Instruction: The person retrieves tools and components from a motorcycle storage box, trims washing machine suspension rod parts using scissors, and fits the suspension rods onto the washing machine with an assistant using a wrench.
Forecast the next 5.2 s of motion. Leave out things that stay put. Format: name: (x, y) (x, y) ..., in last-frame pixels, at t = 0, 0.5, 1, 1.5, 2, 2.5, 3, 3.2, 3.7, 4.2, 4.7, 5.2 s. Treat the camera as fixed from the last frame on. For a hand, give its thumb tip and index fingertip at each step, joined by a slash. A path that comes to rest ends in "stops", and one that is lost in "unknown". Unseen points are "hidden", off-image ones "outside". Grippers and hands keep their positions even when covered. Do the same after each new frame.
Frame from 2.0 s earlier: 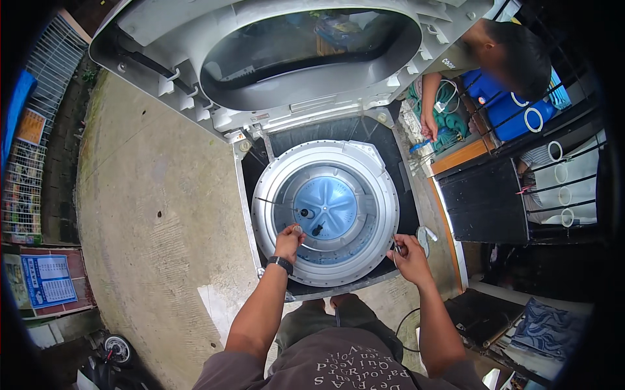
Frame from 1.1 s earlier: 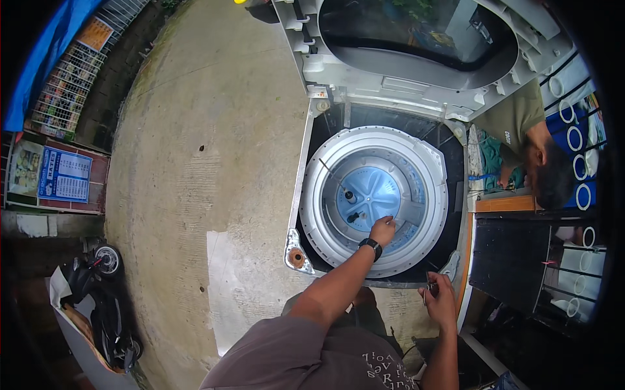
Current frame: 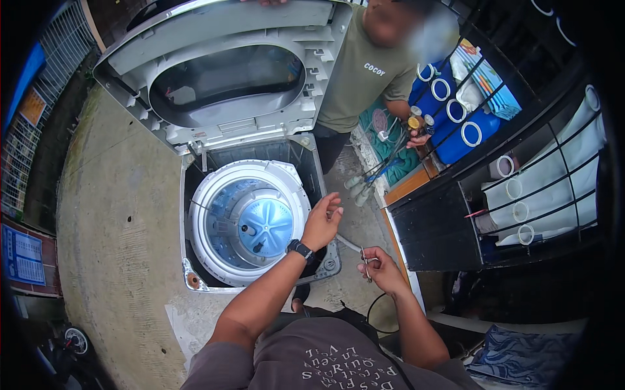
small metal scissors: (366, 262) (387, 273) (388, 249) (321, 226) (253, 234) (225, 210) (218, 196) (222, 194) (226, 202) (230, 209) (244, 217) (259, 228)
bundle of suspension rods with yellow, blue and grey caps: (388, 159) (388, 159) (369, 108) (287, 149) (221, 171) (212, 174) (220, 181) (222, 182) (225, 188) (219, 201) (232, 209) (246, 227)
left hand: (340, 209)/(337, 193) (404, 121)/(399, 105) (381, 112)/(374, 110) (295, 153)/(290, 155) (212, 181)/(210, 183) (197, 177)/(200, 184) (207, 185)/(202, 194) (209, 185)/(204, 193) (214, 185)/(209, 190) (220, 195)/(221, 201) (236, 204)/(238, 206) (253, 224)/(252, 223)
right hand: (359, 267)/(362, 257) (379, 276)/(383, 264) (380, 255)/(384, 240) (312, 235)/(311, 217) (241, 238)/(239, 229) (210, 214)/(219, 200) (213, 202)/(218, 188) (216, 199)/(220, 188) (212, 206)/(219, 188) (224, 217)/(232, 201) (237, 220)/(243, 207) (255, 227)/(262, 219)

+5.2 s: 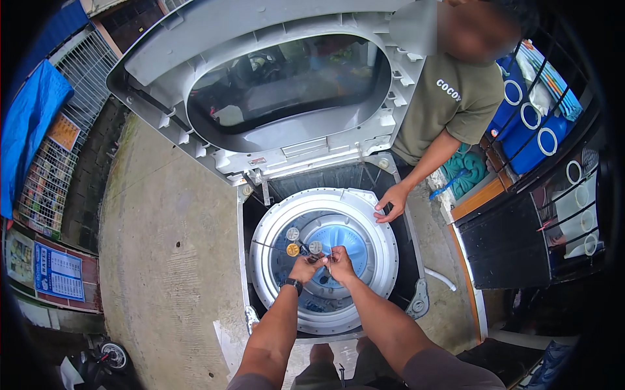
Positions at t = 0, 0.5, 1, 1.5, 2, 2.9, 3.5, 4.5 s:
small metal scissors: (330, 259) (319, 258) (312, 263) (317, 265) (322, 260) (327, 266) (327, 275) (324, 276)
bundle of suspension rods with yellow, blue and grey caps: (312, 256) (297, 250) (294, 251) (300, 248) (305, 247) (310, 256) (303, 259) (308, 252)
left hand: (325, 256)/(322, 255) (302, 244)/(292, 246) (300, 249)/(292, 246) (304, 248)/(299, 241) (308, 249)/(306, 237) (318, 249)/(309, 252) (307, 247)/(296, 254) (317, 254)/(311, 253)
right hand: (325, 259)/(332, 250) (314, 261)/(318, 250) (308, 267)/(312, 256) (311, 265)/(315, 254) (315, 260)/(320, 250) (324, 270)/(326, 259) (319, 277)/(322, 265) (317, 280)/(321, 269)

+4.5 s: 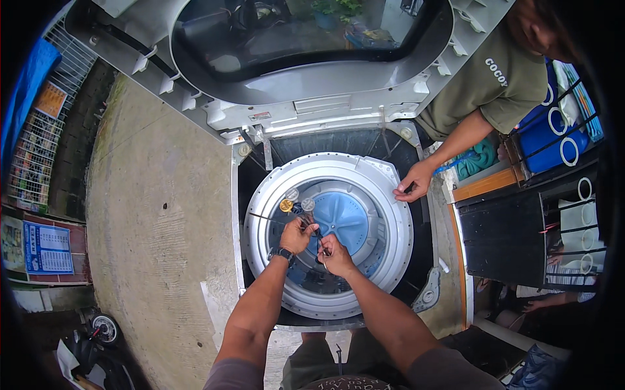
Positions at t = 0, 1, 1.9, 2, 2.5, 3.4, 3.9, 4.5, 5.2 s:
small metal scissors: (324, 252) (327, 248) (315, 258) (313, 259) (317, 263) (311, 262) hidden hidden (330, 263)
left hand: (319, 228)/(312, 225) (309, 223)/(301, 220) (309, 215)/(298, 220) (310, 214)/(299, 219) (302, 216)/(293, 225) (303, 218)/(292, 217) (305, 212)/(291, 214) (303, 207)/(297, 218) (306, 215)/(298, 221)
right hand: (317, 256)/(321, 244) (321, 251)/(323, 238) (309, 263)/(310, 251) (307, 263)/(307, 251) (313, 266)/(313, 254) (306, 267)/(307, 254) (296, 270)/(294, 253) (297, 272)/(299, 270) (330, 268)/(328, 254)

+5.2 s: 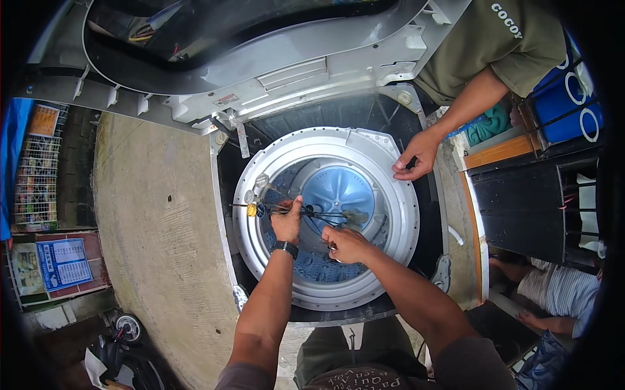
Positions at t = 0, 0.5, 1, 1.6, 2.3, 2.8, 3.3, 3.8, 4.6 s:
small metal scissors: (331, 248) (323, 187) (305, 200) (338, 223) (347, 192) (369, 188) (363, 199) hidden hidden
bundle of suspension rods with yellow, blue and grey caps: (307, 212) (305, 225) (309, 222) (315, 215) (320, 206) (339, 192) (318, 199) stops
suspension rod with white and blue damper: (242, 205) (242, 205) (242, 205) (242, 205) (242, 205) (260, 218) (157, 305) (183, 349) (207, 348)
left hand: (302, 197)/(295, 204) (307, 220)/(301, 214) (324, 231)/(322, 217) (320, 219)/(318, 220) (325, 217)/(323, 209) (293, 207)/(296, 208) (224, 276)/(226, 269) (166, 366)/(164, 356) (182, 370)/(178, 362)
right hand: (331, 253)/(329, 239) (320, 192)/(324, 181) (308, 206)/(305, 196) (329, 221)/(332, 209) (340, 193)/(345, 183) (361, 187)/(368, 177) (352, 207)/(362, 192) (359, 236)/(358, 219) (356, 248)/(356, 244)

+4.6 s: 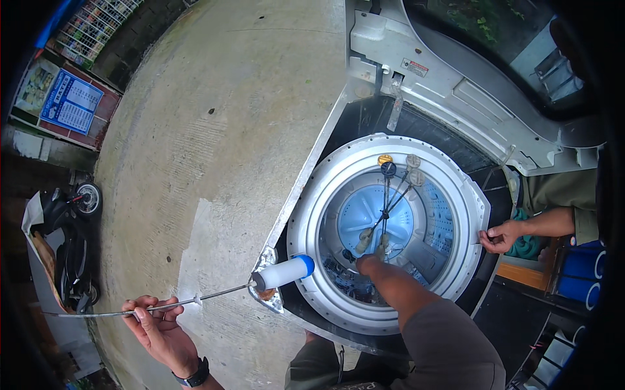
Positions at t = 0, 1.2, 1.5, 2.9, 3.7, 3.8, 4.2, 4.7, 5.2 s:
suspension rod with white and blue damper: (186, 302) (180, 375) hidden hidden hidden hidden hidden hidden hidden
small round whitish plastic cap: hidden (348, 252) (306, 338) hidden hidden hidden hidden hidden hidden
left hand: (136, 311)/(133, 297) (164, 349)/(171, 331) (233, 359)/(255, 336) (302, 349)/(286, 292) unknown
right hand: (363, 274)/(364, 270) (348, 253)/(350, 257) (321, 339)/(311, 328) outside unknown

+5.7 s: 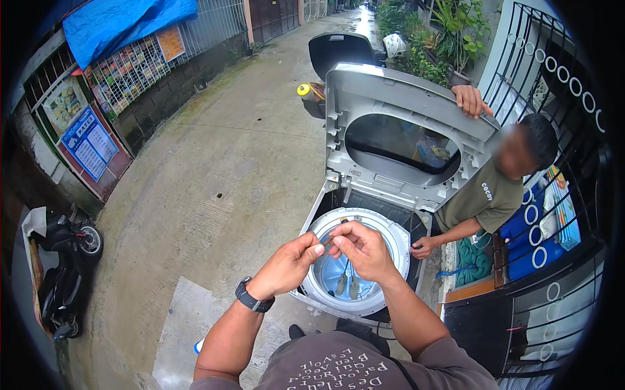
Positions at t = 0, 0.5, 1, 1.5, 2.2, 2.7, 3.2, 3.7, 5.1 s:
suspension rod with white and blue damper: (256, 292) (256, 293) (246, 298) (243, 295) (273, 295) (324, 309) (356, 296) (359, 295) (318, 283)
left hand: (323, 246)/(318, 257) (325, 247)/(324, 260) (322, 251)/(321, 265) (321, 258)/(318, 269) (341, 285)/(341, 282) (387, 301)/(388, 301) (404, 303)/(397, 304) (403, 302)/(398, 303) (234, 244)/(239, 245)
right hand: (337, 239)/(332, 236) (339, 243)/(336, 240) (336, 248)/(333, 244) (335, 254)/(332, 251) (351, 283)/(351, 280) (332, 327)/(327, 319) (371, 304)/(366, 300) (374, 309)/(368, 306) (230, 273)/(234, 274)

